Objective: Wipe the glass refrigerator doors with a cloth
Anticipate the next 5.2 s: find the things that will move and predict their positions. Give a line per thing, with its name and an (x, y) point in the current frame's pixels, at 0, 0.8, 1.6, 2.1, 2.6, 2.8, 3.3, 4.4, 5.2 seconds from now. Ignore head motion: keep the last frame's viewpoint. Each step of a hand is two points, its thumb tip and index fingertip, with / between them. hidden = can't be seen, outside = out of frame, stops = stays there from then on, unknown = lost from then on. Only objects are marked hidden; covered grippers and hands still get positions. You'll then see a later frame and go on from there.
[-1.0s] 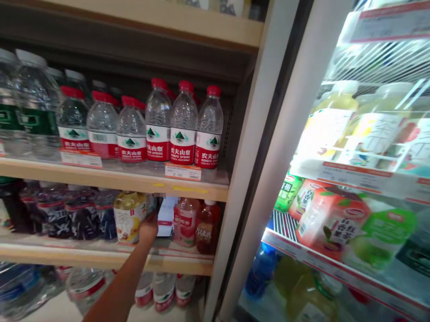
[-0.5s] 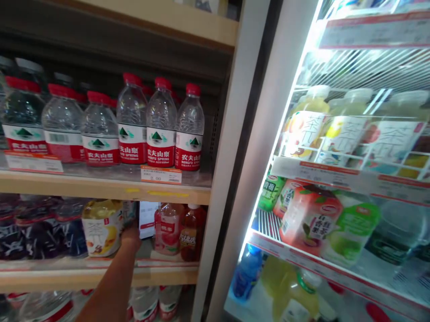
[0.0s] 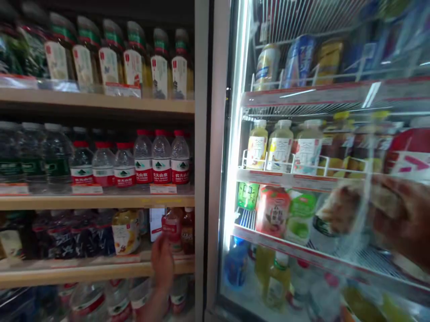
crumpled off-white cloth: (349, 206) outside (404, 182) (308, 153) (378, 193) (410, 211) (328, 191) (362, 191) (387, 223)
left hand: (170, 231)/(170, 229) (419, 243)/(401, 246) (379, 190)/(393, 166) (332, 165)/(326, 141) unknown
right hand: (352, 199)/(357, 185) outside outside outside outside outside outside outside unknown

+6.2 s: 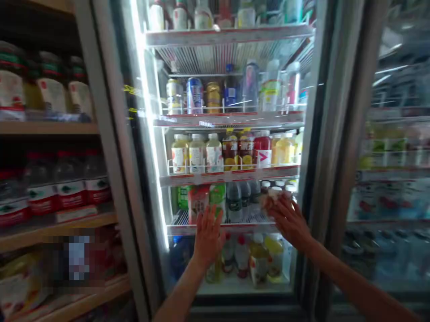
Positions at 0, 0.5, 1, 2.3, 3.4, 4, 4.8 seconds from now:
crumpled off-white cloth: (274, 199) (298, 180) (274, 187) (246, 186) (187, 197) (168, 217) (197, 178)
left hand: (223, 225)/(222, 207) (234, 218)/(234, 203) (234, 219)/(235, 205) (249, 201)/(252, 186) (204, 203)/(201, 190) (186, 214)/(174, 204) (209, 186)/(209, 172)
right hand: (278, 209)/(270, 202) (293, 208)/(286, 197) (273, 208)/(264, 198) (269, 194)/(264, 187) (266, 198)/(263, 185) (264, 200)/(265, 187) (264, 201)/(265, 187)

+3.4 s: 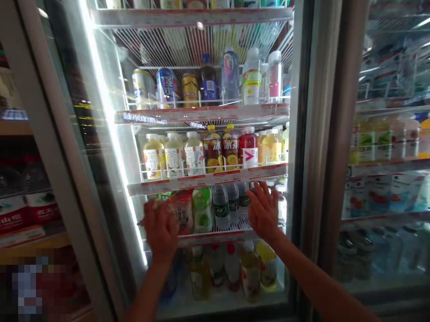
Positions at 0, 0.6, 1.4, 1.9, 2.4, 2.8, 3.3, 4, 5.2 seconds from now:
crumpled off-white cloth: (156, 211) (133, 238) (168, 188) (163, 161) (112, 157) (119, 138) (127, 124) (257, 122) (260, 241)
left hand: (179, 216)/(174, 201) (159, 232)/(141, 221) (185, 195)/(182, 179) (180, 173)/(177, 156) (152, 156)/(142, 138) (150, 141)/(134, 120) (157, 125)/(146, 103) (264, 133)/(273, 118) (261, 250)/(273, 241)
right hand: (252, 205)/(247, 191) (249, 208)/(248, 193) (250, 209)/(249, 194) (253, 180)/(253, 160) (243, 176)/(247, 155) (244, 177)/(247, 156) (244, 178)/(247, 157) (298, 158)/(307, 133) (285, 225)/(282, 206)

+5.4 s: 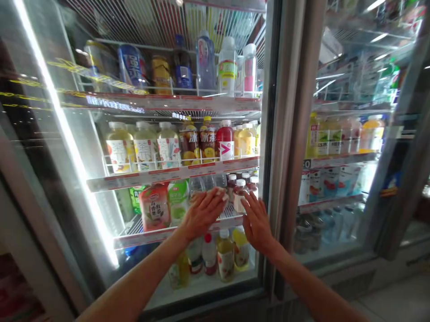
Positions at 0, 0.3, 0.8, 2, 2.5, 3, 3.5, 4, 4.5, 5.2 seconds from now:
crumpled off-white cloth: (218, 197) (202, 211) (151, 201) (115, 248) (79, 244) (104, 226) (127, 210) (181, 200) (137, 225) (133, 229)
left hand: (217, 217)/(227, 208) (202, 225)/(213, 217) (165, 221)/(169, 207) (143, 247)/(135, 234) (121, 235)/(103, 224) unknown
right hand: (247, 217)/(242, 200) (237, 225)/(227, 210) (220, 236)/(206, 222) (211, 241)/(196, 228) (206, 241)/(191, 226) (210, 238)/(196, 223) (205, 233)/(192, 217) (195, 237)/(179, 223) (154, 246)/(138, 235) (130, 270)/(118, 267)

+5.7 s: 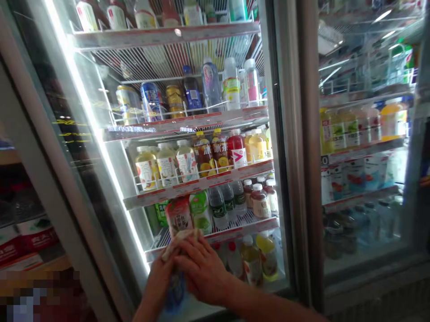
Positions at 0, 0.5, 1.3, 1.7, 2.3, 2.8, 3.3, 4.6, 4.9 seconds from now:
crumpled off-white cloth: (180, 241) (200, 226) (228, 204) (250, 194) (262, 186) (263, 178) (232, 210) (174, 236) (164, 250)
left hand: (184, 249)/(185, 242) (218, 225)/(218, 210) unknown

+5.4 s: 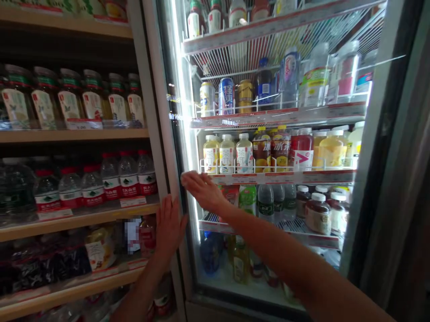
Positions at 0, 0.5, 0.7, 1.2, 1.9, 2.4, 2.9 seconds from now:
crumpled off-white cloth: (191, 180) (198, 159) (217, 163) (288, 143) (396, 145) (337, 132) (291, 138)
left hand: (185, 214)/(177, 197) (190, 208)/(182, 191) (201, 199)/(193, 183) (241, 182)/(234, 162) (253, 175)/(244, 157) (250, 177)/(246, 159) (250, 178)/(245, 160)
right hand: (195, 194)/(183, 186) (203, 174)/(188, 165) (224, 176)/(207, 166) (279, 167)/(272, 151) (354, 162)/(375, 139) (324, 149)/(336, 123) (295, 152)/(287, 133)

